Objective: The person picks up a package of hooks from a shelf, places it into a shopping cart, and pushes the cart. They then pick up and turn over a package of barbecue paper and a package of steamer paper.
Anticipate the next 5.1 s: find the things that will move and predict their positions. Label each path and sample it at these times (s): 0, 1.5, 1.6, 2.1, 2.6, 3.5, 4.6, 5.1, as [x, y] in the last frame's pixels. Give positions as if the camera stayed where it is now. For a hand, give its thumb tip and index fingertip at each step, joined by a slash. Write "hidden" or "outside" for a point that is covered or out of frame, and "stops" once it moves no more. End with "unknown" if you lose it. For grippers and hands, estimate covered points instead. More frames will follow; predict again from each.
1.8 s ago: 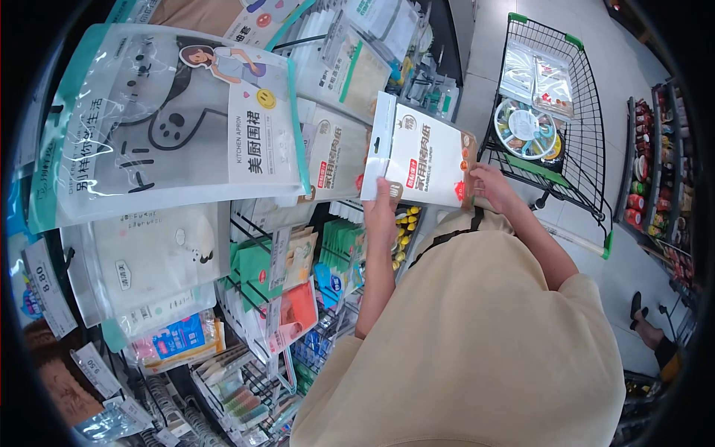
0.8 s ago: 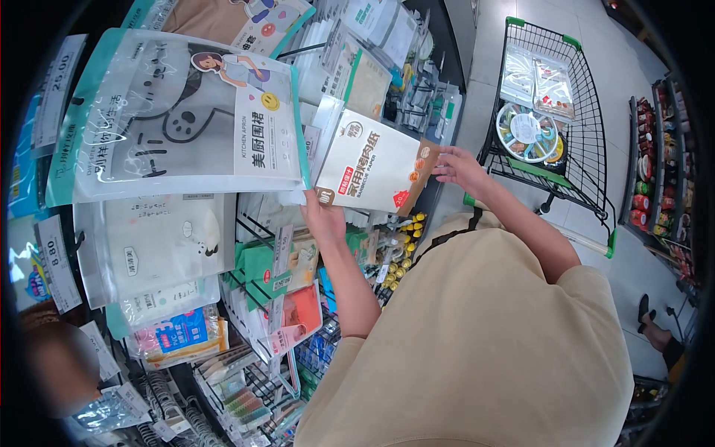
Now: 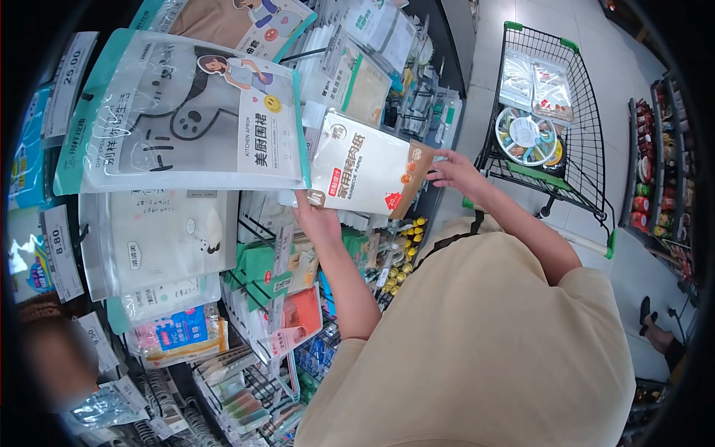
white and brown barbecue paper package: [362, 167] [342, 179] [341, 179] [342, 180] [345, 173] [343, 185] [340, 187] [334, 177]
left hand: [294, 186]/[298, 172] [291, 198]/[301, 185] [291, 200]/[304, 188] [288, 201]/[304, 185] [293, 196]/[299, 183] [290, 196]/[301, 189] [295, 203]/[302, 191] [326, 231]/[334, 218]
right hand: [437, 163]/[432, 155] [348, 194]/[330, 160] [343, 194]/[324, 160] [325, 195]/[311, 168] [322, 186]/[316, 164] [322, 189]/[318, 168] [326, 188]/[315, 170] [319, 188]/[319, 173]

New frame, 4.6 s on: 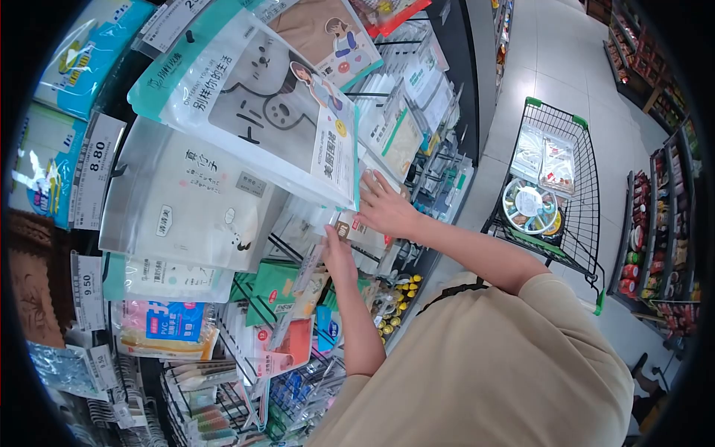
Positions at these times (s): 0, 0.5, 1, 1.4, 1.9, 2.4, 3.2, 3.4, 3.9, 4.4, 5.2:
white and brown barbecue paper package: [366, 223] [362, 213] [358, 220] [359, 209] stops
black and green shopping cart: [547, 199] [547, 199] [547, 199] [547, 199] [547, 199] [546, 202] [560, 210] [557, 213] [543, 211] [550, 189] [539, 178]
left hand: [327, 227]/[332, 219] [345, 262]/[353, 252] [390, 309]/[394, 303] [417, 345]/[418, 342] [409, 335]/[410, 331] [400, 319]/[401, 316] [481, 215]/[479, 217] [504, 203]/[497, 199] [512, 175]/[506, 175] [509, 175]/[505, 176] [497, 175]/[493, 176]
right hand: [359, 219]/[353, 201] [351, 219]/[353, 206] [345, 222]/[343, 202] [350, 222]/[337, 197] [462, 238]/[461, 214] [491, 257]/[491, 253] [554, 239]/[553, 230] [560, 236]/[559, 232] [556, 219]/[554, 218] [535, 168]/[540, 178] [528, 174]/[529, 179]

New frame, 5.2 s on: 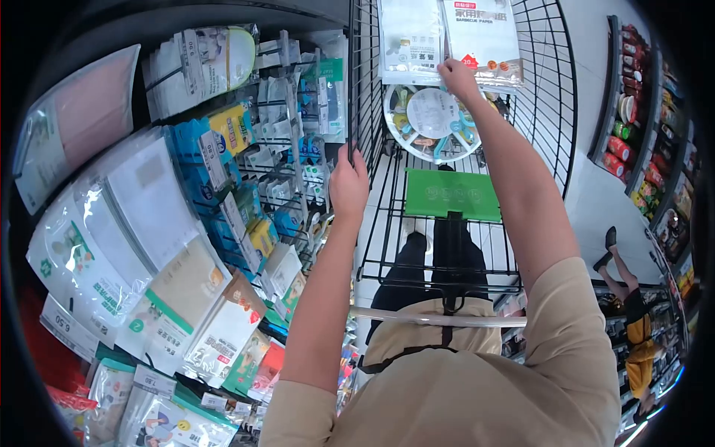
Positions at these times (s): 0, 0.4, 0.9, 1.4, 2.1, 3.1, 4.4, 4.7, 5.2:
black and green shopping cart: [452, 140] [442, 134] [432, 133] [435, 134] [441, 132] [443, 111] stops
white steamer paper package: [411, 37] [394, 35] [385, 37] [388, 47] [438, 223] [321, 373] [313, 378] [304, 371] [293, 363]
left hand: [356, 153]/[352, 147] [345, 152]/[341, 145] [339, 154]/[336, 149] [337, 152]/[335, 147] [333, 158]/[323, 148] [291, 355]/[277, 332] [294, 371]/[289, 356] [289, 358]/[291, 345] [295, 356]/[296, 346]
right hand: [437, 66]/[442, 71] [408, 62]/[429, 64] [412, 68]/[416, 71] [425, 78]/[423, 81] [485, 244]/[481, 244] [367, 392]/[370, 388] [324, 403]/[321, 393] [310, 398]/[305, 388] [299, 379]/[294, 373]

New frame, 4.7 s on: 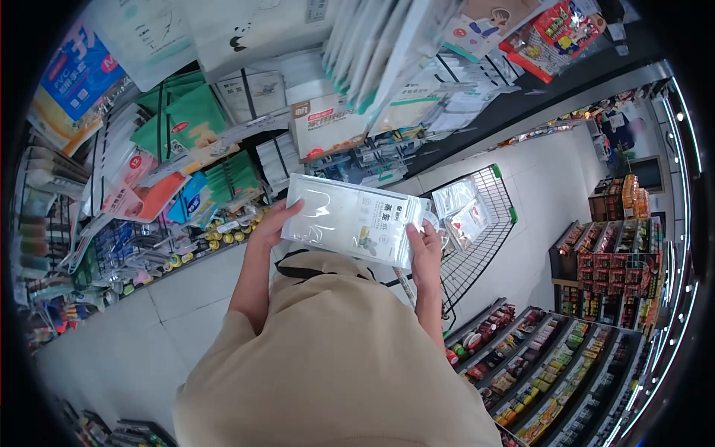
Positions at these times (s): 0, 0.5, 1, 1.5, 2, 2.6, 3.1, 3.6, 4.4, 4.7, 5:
white steamer paper package: [352, 220] [279, 211] [259, 200] [248, 173] [251, 164] [253, 164] [254, 164] [260, 163] [263, 156] [265, 154] [264, 143]
left hand: [303, 202]/[307, 202] [236, 215]/[244, 213] [219, 219]/[224, 216] [230, 216]/[235, 211] [233, 210]/[241, 208] [233, 208]/[240, 209] [237, 208]/[244, 207] [249, 205]/[255, 205] [254, 195]/[261, 200] [250, 186]/[257, 192] [249, 169]/[256, 176]
right hand: [412, 226]/[408, 218] [329, 219]/[329, 211] [303, 186]/[303, 183] [273, 138]/[273, 135] [283, 123]/[283, 116] [280, 124]/[281, 119] [276, 120]/[282, 115] [280, 121]/[283, 115] [285, 124]/[287, 116] [298, 155]/[301, 146] [340, 199]/[342, 192]

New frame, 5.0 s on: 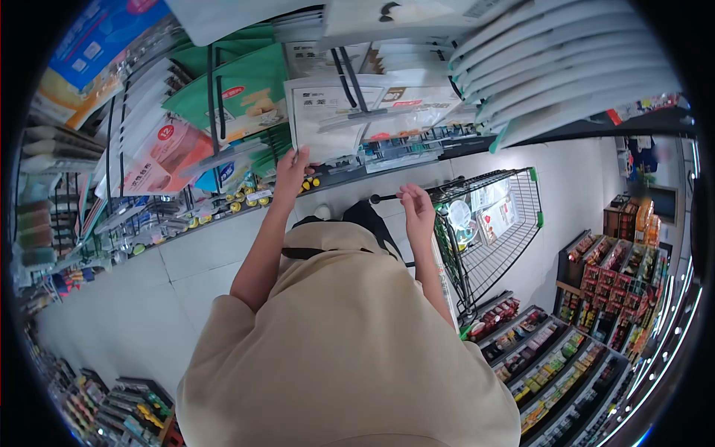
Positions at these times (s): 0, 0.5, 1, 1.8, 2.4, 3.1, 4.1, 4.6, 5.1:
black and green shopping cart: [478, 229] [478, 229] [510, 243] [509, 245] [505, 239] [517, 249] [499, 250] [488, 234] [487, 233]
white steamer paper package: [328, 120] [333, 106] [304, 106] [328, 108] stops
left hand: [307, 147]/[312, 154] [312, 127]/[316, 131] [288, 122]/[279, 122] [269, 167]/[257, 154] [329, 241]/[329, 237] [419, 204]/[413, 199] [445, 205]/[438, 195] [487, 194]/[484, 186] [485, 189]/[482, 185]
right hand: [406, 195]/[407, 186] [432, 234]/[432, 228] [442, 255]/[444, 251] [440, 263]/[438, 255] [442, 263]/[442, 252] [464, 273]/[462, 268] [498, 285]/[502, 282] [496, 268]/[502, 264] [475, 220]/[471, 220]

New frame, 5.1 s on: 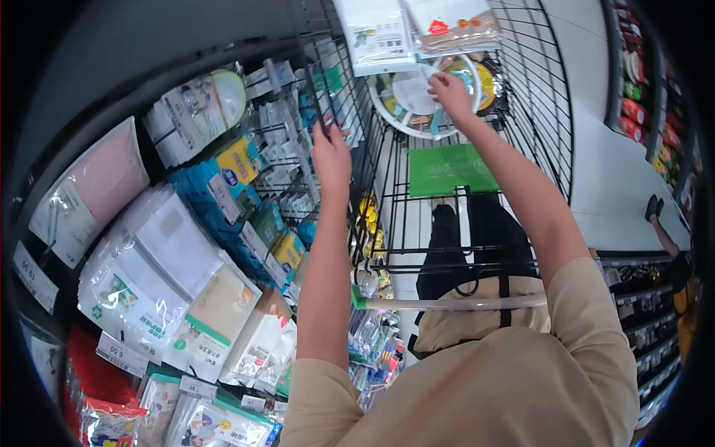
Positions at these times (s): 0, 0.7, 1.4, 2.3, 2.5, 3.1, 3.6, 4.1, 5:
black and green shopping cart: [447, 123] [430, 121] stops
white steamer paper package: [374, 28] [379, 45] [448, 390] [355, 388] [333, 373] [324, 370] [318, 365] [310, 367] [294, 377]
left hand: [335, 126]/[332, 118] [331, 128]/[331, 120] [369, 234]/[338, 208] [357, 353]/[347, 353] [351, 362]/[346, 350] [349, 373]/[344, 358] [330, 370]/[333, 357] [298, 376]/[297, 364] [286, 386]/[283, 377]
right hand: [428, 81]/[429, 80] [412, 59]/[409, 67] [481, 369]/[475, 358] [335, 409]/[337, 402] [316, 396]/[326, 377] [320, 387]/[310, 377] [310, 375]/[310, 371] [297, 368]/[298, 364] [282, 382]/[280, 378]

